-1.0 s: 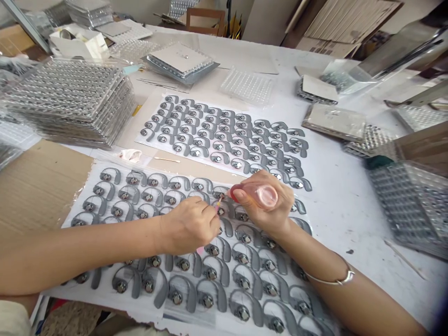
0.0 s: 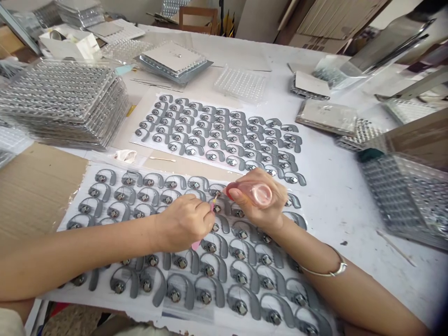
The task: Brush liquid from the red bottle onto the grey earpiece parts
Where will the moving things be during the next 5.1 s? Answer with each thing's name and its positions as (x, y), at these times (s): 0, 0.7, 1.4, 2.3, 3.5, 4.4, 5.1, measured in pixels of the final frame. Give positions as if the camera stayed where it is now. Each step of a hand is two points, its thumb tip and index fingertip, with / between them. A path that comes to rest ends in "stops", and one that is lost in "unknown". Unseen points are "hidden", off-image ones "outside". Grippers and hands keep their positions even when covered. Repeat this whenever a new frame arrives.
small pink-handled brush: (209, 212) (207, 213) (201, 205) (198, 201) (197, 198) stops
left hand: (206, 217)/(204, 221) (204, 216)/(201, 221) (207, 203)/(210, 208) (209, 199)/(211, 205) (207, 199)/(210, 201) stops

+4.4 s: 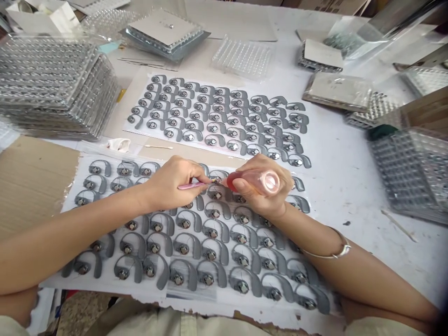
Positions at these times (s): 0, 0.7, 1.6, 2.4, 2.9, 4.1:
red squeeze bottle: (254, 181) (252, 182) (317, 164) (283, 176) (283, 179) (283, 180)
small pink-handled brush: (194, 186) (193, 187) (234, 202) stops
left hand: (206, 186)/(210, 189) (206, 187)/(208, 190) (237, 201)/(235, 206) (239, 203)/(232, 210) (237, 204)/(229, 212) (234, 205)/(233, 209)
right hand: (231, 178)/(238, 181) (228, 180)/(237, 181) (310, 153)/(301, 164) (260, 172)/(269, 179) stops

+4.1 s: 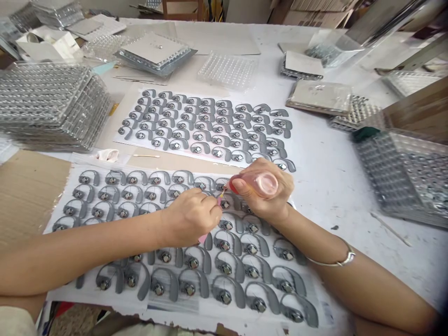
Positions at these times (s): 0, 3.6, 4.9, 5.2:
red squeeze bottle: (253, 184) (288, 177) (266, 193) (265, 193)
left hand: (213, 210)/(213, 214) (211, 208)/(214, 209) (215, 201)/(214, 208) (215, 201)/(214, 208)
right hand: (232, 178)/(238, 184) (281, 166)/(276, 172) (246, 187)/(254, 184) (244, 189)/(253, 184)

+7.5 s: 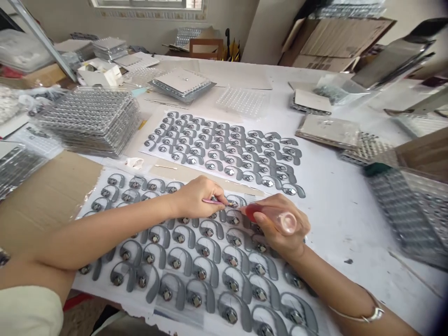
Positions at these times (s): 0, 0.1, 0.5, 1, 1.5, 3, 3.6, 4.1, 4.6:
red squeeze bottle: (270, 217) (266, 216) (267, 216) (266, 215) (315, 206) (265, 225) (267, 225) stops
small pink-handled brush: (215, 203) (210, 203) (212, 203) (211, 203) (210, 231) (220, 243) stops
left hand: (219, 207)/(224, 207) (218, 207)/(224, 207) (217, 207)/(225, 207) (217, 207)/(223, 208) (221, 227)/(225, 231) (217, 244)/(216, 247) stops
right hand: (249, 209)/(250, 207) (248, 210)/(251, 207) (249, 210)/(252, 206) (248, 209)/(251, 207) (323, 190)/(302, 201) (247, 218)/(251, 223) stops

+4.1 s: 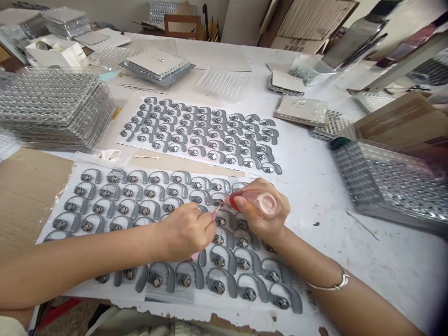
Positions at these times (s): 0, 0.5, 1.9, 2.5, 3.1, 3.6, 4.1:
red squeeze bottle: (253, 202) (253, 204) (260, 209) (259, 214) stops
small pink-handled brush: (209, 224) (210, 224) (204, 227) (205, 226) (202, 225) (199, 210) (199, 208)
left hand: (205, 229)/(206, 228) (205, 228)/(205, 230) (204, 220)/(208, 226) (204, 221)/(205, 226) (206, 218)/(213, 220) (208, 211)/(212, 214) (207, 210)/(212, 212)
right hand: (235, 196)/(240, 201) (235, 199)/(238, 203) (243, 201)/(248, 206) (239, 206)/(246, 205) (240, 207)/(245, 211) stops

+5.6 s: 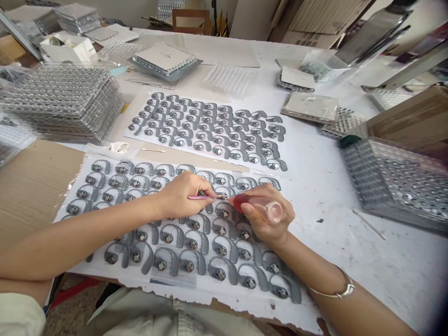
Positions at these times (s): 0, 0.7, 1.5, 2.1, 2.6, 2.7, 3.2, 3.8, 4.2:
red squeeze bottle: (258, 207) (315, 196) (259, 219) (257, 219) (259, 219) (259, 219) (258, 221) (258, 221) (264, 220)
small pink-handled brush: (202, 197) (198, 234) (212, 239) stops
left hand: (209, 200)/(216, 201) (211, 226)/(214, 229) (213, 238)/(207, 243) (211, 238)/(207, 243) (211, 238)/(207, 243) (210, 238)/(206, 243) (209, 240)/(205, 243) (210, 241)/(207, 242) (211, 241)/(209, 242)
right hand: (240, 201)/(243, 201) (312, 184)/(302, 187) (242, 213)/(245, 218) (240, 211)/(243, 217) (242, 210)/(244, 216) (242, 210)/(244, 216) (241, 212)/(243, 218) (241, 212)/(244, 219) (248, 210)/(248, 217)

